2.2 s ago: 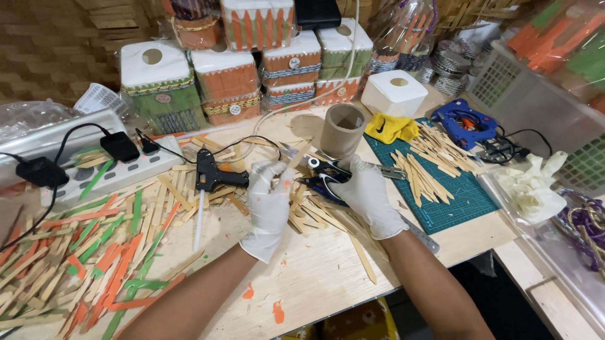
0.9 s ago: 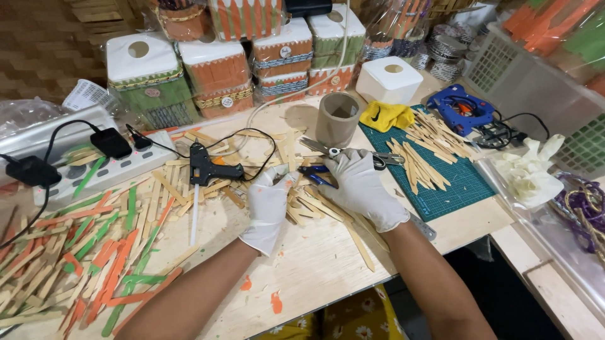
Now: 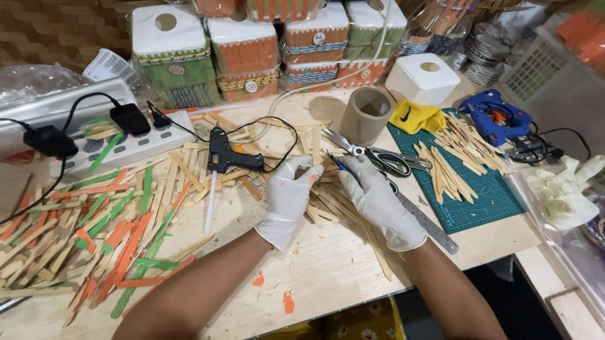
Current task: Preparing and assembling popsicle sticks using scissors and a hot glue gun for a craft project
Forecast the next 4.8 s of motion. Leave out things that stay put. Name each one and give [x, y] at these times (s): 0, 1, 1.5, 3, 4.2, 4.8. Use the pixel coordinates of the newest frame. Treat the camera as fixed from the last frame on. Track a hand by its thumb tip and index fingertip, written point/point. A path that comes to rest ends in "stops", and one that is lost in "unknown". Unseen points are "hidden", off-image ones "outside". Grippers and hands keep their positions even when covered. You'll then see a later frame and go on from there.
plain wooden popsicle stick: [317, 147] [318, 148] [317, 148] [310, 155] [316, 150] [294, 139]
left hand: [322, 169]/[311, 158] [326, 171]/[315, 159] [326, 169]/[317, 160] [317, 158]/[305, 158] [314, 151]/[308, 148] [297, 147]/[293, 148]
right hand: [344, 174]/[338, 159] [341, 172]/[340, 157] [336, 173]/[335, 157] [342, 166]/[350, 149] [336, 175]/[336, 163] [330, 173]/[337, 157]

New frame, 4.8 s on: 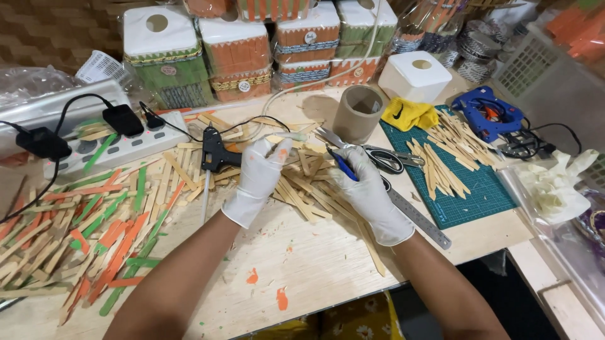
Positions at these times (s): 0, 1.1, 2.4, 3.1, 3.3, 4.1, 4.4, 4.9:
blue-handled cutting pliers: [342, 163] [341, 158] [331, 166] [333, 166] [333, 166] [335, 164] [347, 155] [357, 153]
plain wooden popsicle stick: [286, 137] [318, 152] [309, 145] [310, 147] [310, 148] [311, 146] [313, 147] [335, 160]
left hand: [290, 144]/[286, 146] [321, 163]/[309, 140] [315, 164]/[306, 156] [318, 165]/[310, 157] [318, 165]/[311, 157] [317, 165]/[312, 155] [318, 163]/[309, 154] [334, 180]/[327, 168]
right hand: [323, 169]/[329, 154] [319, 177]/[325, 170] [325, 174]/[336, 153] [329, 171]/[337, 155] [329, 170]/[338, 155] [327, 170]/[336, 155] [340, 160]/[341, 148] [339, 160]/[345, 156]

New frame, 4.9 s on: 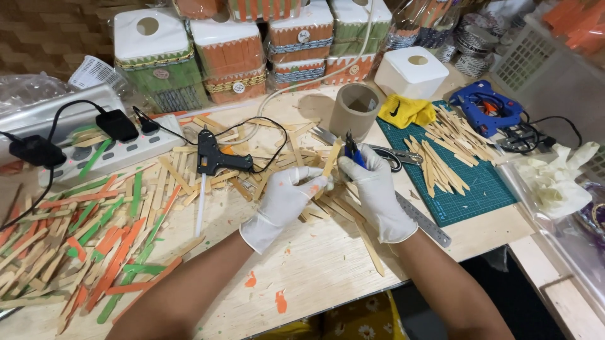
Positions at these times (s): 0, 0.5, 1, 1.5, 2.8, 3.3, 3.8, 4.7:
blue-handled cutting pliers: [353, 153] [330, 166] [332, 167] [338, 165] [350, 159] [338, 157] [326, 155] [341, 156]
plain wooden popsicle stick: [331, 161] [310, 145] [312, 145] [311, 143] [331, 163] hidden hidden [328, 164]
left hand: [330, 181]/[323, 169] [314, 166]/[306, 156] [314, 168]/[305, 157] [318, 168]/[308, 156] [324, 185]/[319, 175] unknown
right hand: [335, 160]/[340, 156] [327, 170]/[338, 153] [328, 170]/[339, 156] [329, 166]/[340, 153] [332, 165]/[340, 151] unknown

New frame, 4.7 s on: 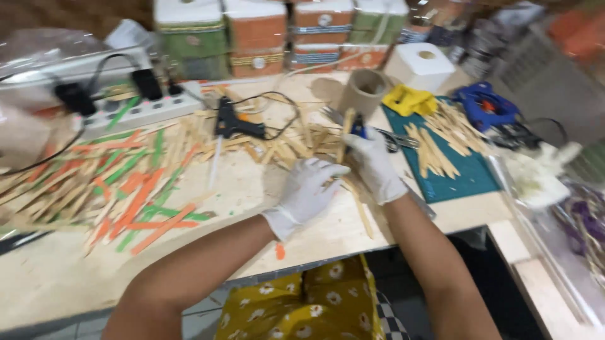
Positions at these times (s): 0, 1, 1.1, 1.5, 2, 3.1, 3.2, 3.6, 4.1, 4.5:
blue-handled cutting pliers: [358, 128] [356, 132] [356, 131] [364, 126] [372, 126] [363, 117] [365, 121] [364, 121] [367, 127] [370, 131]
plain wooden popsicle stick: [346, 134] [345, 125] [344, 126] [350, 133] [353, 132] [344, 112] [343, 109] [347, 108] [351, 110] [351, 111]
left hand: [340, 180]/[346, 170] [339, 172]/[341, 152] [340, 170]/[343, 148] [335, 163]/[336, 144] [334, 166]/[331, 156] [346, 122]/[341, 117] [344, 122]/[339, 117] [347, 126]/[342, 121] [350, 130]/[345, 121] [351, 131]/[344, 121]
right hand: [332, 132]/[338, 131] [342, 135]/[347, 127] [344, 137]/[349, 123] [344, 133]/[350, 129] [348, 125]/[354, 127] [359, 117]/[356, 109] [359, 120]/[356, 114] [357, 121]/[355, 117] [357, 121]/[356, 122] [357, 123]/[356, 131]

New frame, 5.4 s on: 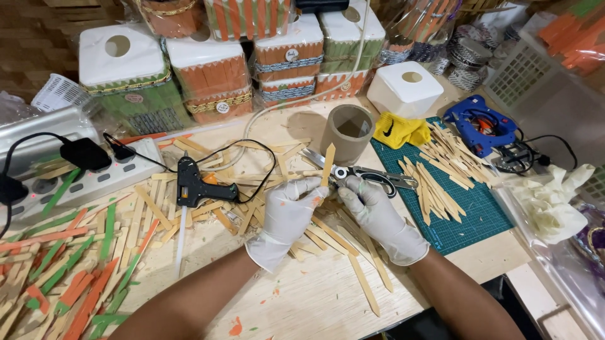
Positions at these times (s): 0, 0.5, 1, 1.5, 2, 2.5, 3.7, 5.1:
blue-handled cutting pliers: [352, 193] [344, 191] [343, 195] [338, 207] [344, 215] [344, 196] [340, 193] [357, 185]
plain wooden popsicle stick: [327, 168] [319, 176] [319, 187] [327, 201] [327, 199] [321, 195] [317, 189] [333, 196]
left hand: [332, 192]/[323, 181] [320, 174]/[309, 163] [320, 175]/[314, 172] [332, 181]/[335, 179] [333, 187]/[337, 188] [329, 177]/[328, 173] [324, 174]/[320, 170] [336, 188]/[327, 182]
right hand: [339, 187]/[337, 196] [337, 191]/[342, 185] [336, 196]/[338, 188] [337, 203]/[332, 211] [337, 211]/[349, 227] [338, 202]/[351, 182] [339, 197]/[342, 183] [327, 196]/[334, 192]

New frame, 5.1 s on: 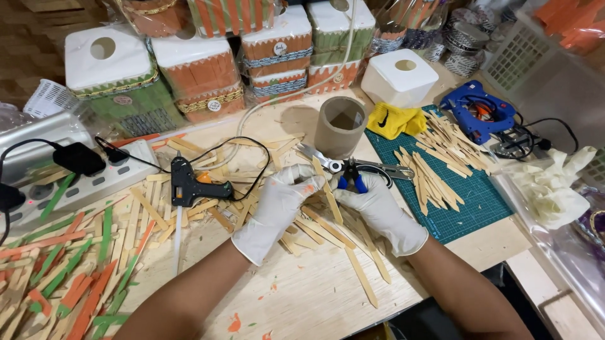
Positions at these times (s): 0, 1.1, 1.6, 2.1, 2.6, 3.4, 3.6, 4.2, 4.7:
blue-handled cutting pliers: [351, 178] [360, 167] [341, 189] [341, 188] [338, 177] [339, 180] [340, 181] [346, 178] [346, 180]
plain wooden popsicle stick: [327, 191] [337, 205] [315, 178] [313, 170] [302, 159] [306, 166] [307, 168] [315, 185] [321, 164]
left hand: [329, 182]/[320, 176] [340, 199]/[331, 194] [314, 174]/[307, 172] [323, 173]/[317, 167] [304, 160]/[300, 156] [317, 171]/[313, 162] [321, 173]/[314, 163] [310, 166]/[303, 159] [318, 175]/[313, 166]
right hand: [321, 190]/[328, 186] [336, 180]/[341, 180] [311, 201]/[317, 204] [321, 196]/[324, 187] [331, 183]/[341, 165] [334, 183]/[341, 167] [335, 184]/[344, 172] [327, 191]/[331, 177] [320, 194]/[328, 186]

